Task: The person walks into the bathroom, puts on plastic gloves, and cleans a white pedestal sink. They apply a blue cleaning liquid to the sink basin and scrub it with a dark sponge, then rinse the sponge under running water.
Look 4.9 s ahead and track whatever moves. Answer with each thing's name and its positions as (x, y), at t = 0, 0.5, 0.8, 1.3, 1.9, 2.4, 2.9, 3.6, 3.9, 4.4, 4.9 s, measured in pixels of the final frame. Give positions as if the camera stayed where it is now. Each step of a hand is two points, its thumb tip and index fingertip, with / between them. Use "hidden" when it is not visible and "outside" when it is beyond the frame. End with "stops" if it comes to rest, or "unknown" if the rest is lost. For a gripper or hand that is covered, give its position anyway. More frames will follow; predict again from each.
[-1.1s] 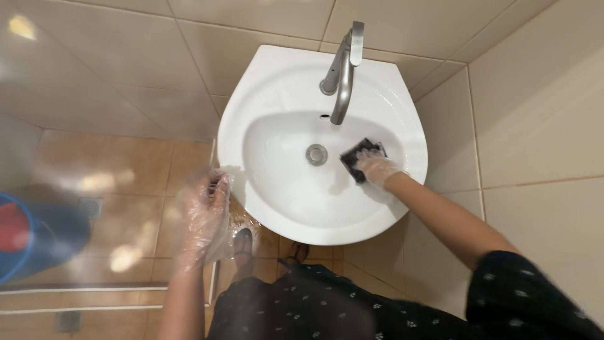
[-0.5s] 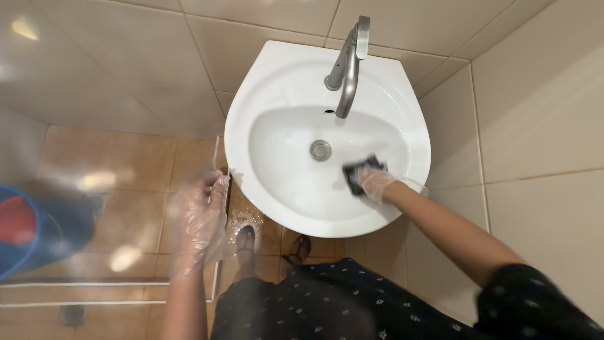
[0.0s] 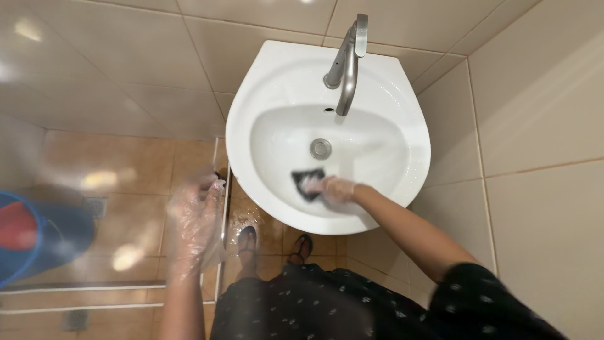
dark scrubbing sponge: (309, 183) (295, 176) (271, 147) (264, 129) (323, 120) (321, 119) (312, 123) (347, 110) (300, 82) (314, 85) (336, 71)
left hand: (217, 187)/(213, 182) (209, 188)/(206, 182) (206, 189)/(202, 183) (190, 191)/(187, 187) (187, 189)/(185, 184) (189, 189)/(186, 186) (275, 153)/(270, 122) (242, 155)/(234, 132) (252, 159)/(243, 136) (261, 157)/(251, 137) (265, 154)/(254, 135)
right hand: (328, 198)/(314, 191) (304, 190)/(290, 188) (273, 161)/(267, 149) (263, 147)/(254, 133) (336, 115)/(338, 113) (330, 115)/(328, 113) (319, 118)/(326, 114) (346, 121)/(335, 104) (304, 100)/(289, 82) (321, 105)/(304, 88) (346, 72)/(337, 68)

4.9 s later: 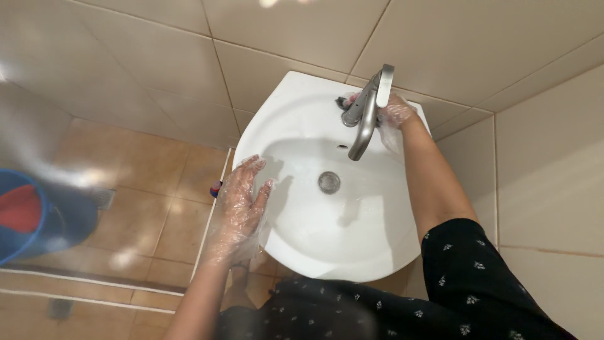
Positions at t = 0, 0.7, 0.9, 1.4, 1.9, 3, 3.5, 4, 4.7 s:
dark scrubbing sponge: (359, 106) (344, 130) (331, 122) (326, 105) (287, 115) (229, 138) (274, 85) (249, 129) (282, 266)
left hand: (269, 183)/(261, 162) (270, 184)/(262, 162) (264, 185)/(257, 162) (224, 183)/(218, 159) (190, 177)/(183, 156) (133, 182)/(122, 161) (136, 183)/(126, 163) (138, 183)/(131, 164) (171, 185)/(166, 164)
right hand: (370, 108)/(360, 103) (340, 147)/(343, 133) (328, 138)/(328, 117) (317, 114)/(321, 101) (290, 130)/(291, 109) (233, 146)/(215, 145) (274, 91)/(258, 85) (249, 145)/(243, 124) (283, 277)/(269, 260)

